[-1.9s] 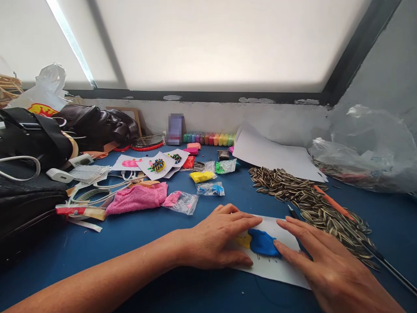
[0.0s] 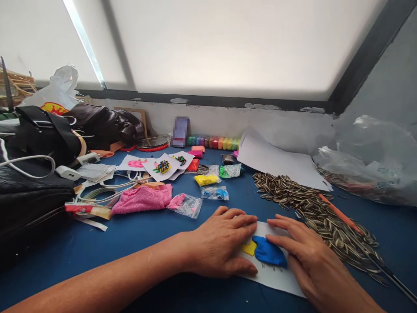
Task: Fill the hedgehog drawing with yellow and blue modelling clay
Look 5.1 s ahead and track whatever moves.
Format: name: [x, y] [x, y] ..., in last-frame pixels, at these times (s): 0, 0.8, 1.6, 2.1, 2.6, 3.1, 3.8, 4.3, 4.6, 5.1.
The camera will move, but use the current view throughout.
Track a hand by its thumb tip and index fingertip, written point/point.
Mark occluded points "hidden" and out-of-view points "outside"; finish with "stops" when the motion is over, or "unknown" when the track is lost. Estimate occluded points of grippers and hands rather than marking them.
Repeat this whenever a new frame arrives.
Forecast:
white paper with hedgehog drawing: [272, 257] [272, 258] [275, 261] [274, 260] [271, 258] [271, 256] [268, 251] stops
flattened blue clay piece: [269, 251] [268, 253] [274, 258] [273, 257] [268, 252] [268, 252] [268, 252] [264, 244] stops
left hand: [260, 280]/[263, 233] [262, 277]/[263, 231] [260, 278]/[266, 233] [256, 276]/[263, 228] [259, 286]/[260, 226] [255, 275]/[261, 222] [259, 275]/[263, 225] [257, 273]/[261, 225] stops
right hand: [289, 244]/[265, 239] [291, 249]/[262, 237] [309, 256]/[275, 242] [305, 262]/[273, 244] [301, 240]/[277, 222] [287, 229]/[281, 225] [299, 236]/[278, 227] [296, 247]/[267, 240] [296, 244]/[268, 239] [296, 244]/[264, 230]

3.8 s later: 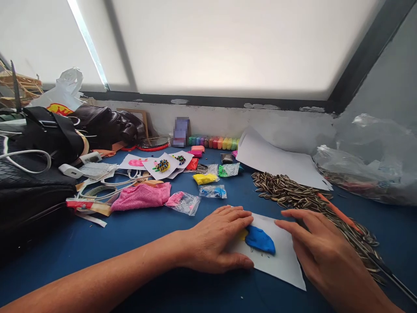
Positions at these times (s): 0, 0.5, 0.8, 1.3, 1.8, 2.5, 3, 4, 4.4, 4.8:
left hand: [255, 271]/[260, 222] [252, 269]/[258, 223] [253, 268]/[258, 227] [253, 269]/[258, 225] [252, 269]/[262, 230] [254, 269]/[258, 220] [254, 268]/[256, 221] [249, 259]/[256, 221] stops
right hand: [296, 233]/[275, 224] [293, 244]/[264, 237] [294, 242]/[265, 236] [293, 241]/[261, 228] [303, 243]/[268, 230] [297, 243]/[263, 230] [292, 244]/[259, 231] [283, 255]/[252, 235] [287, 250]/[249, 233] [282, 251]/[252, 240]

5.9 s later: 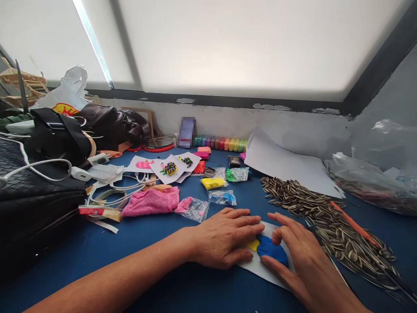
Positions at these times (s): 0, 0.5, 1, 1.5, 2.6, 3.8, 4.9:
left hand: [253, 262]/[266, 230] [258, 270]/[270, 228] [259, 272]/[269, 227] stops
right hand: [266, 251]/[276, 250] [272, 256]/[275, 245] [289, 240]/[281, 228] [290, 226]/[287, 232] [270, 248]/[268, 256] [276, 270]/[261, 258] [277, 261]/[261, 248]

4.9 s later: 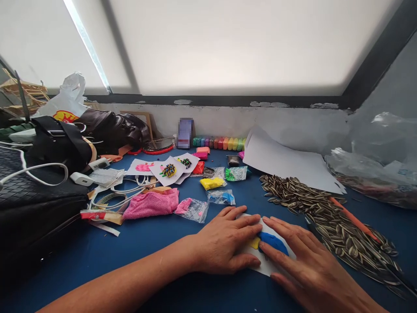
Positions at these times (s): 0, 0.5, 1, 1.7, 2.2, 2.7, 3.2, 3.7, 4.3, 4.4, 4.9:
right hand: [276, 259]/[259, 246] [282, 263]/[265, 258] [276, 271]/[257, 256] [278, 264]/[261, 253] [277, 266]/[260, 256] [276, 262]/[258, 248] [275, 262]/[259, 246] [277, 259]/[262, 243] [278, 255]/[264, 237] [279, 255]/[265, 237] [278, 253]/[268, 231]

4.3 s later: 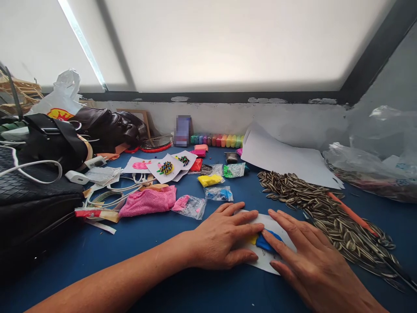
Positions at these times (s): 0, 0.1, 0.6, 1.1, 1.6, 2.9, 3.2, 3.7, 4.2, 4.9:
right hand: [276, 250]/[262, 232] [277, 250]/[263, 232] [276, 248]/[266, 226] [282, 254]/[266, 236] [282, 252]/[268, 232] [274, 251]/[260, 230] [274, 249]/[259, 227] [273, 254]/[259, 231] [272, 254]/[258, 232] [267, 247]/[255, 229]

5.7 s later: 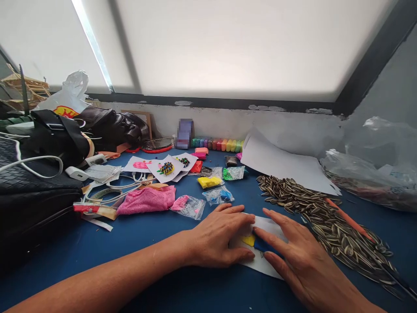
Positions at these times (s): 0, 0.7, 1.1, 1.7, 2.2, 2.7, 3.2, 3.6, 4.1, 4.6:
left hand: [253, 262]/[257, 223] [254, 262]/[257, 220] [253, 261]/[260, 225] [253, 260]/[263, 232] [254, 261]/[263, 228] [254, 260]/[265, 231] [254, 259]/[266, 234] [255, 260]/[264, 228] stops
right hand: [265, 249]/[254, 228] [268, 247]/[258, 228] [275, 249]/[262, 228] [275, 255]/[261, 231] [273, 253]/[260, 231] [275, 251]/[262, 227] [281, 260]/[270, 233] [282, 267]/[273, 231] [287, 297]/[278, 240] [290, 308]/[277, 249]

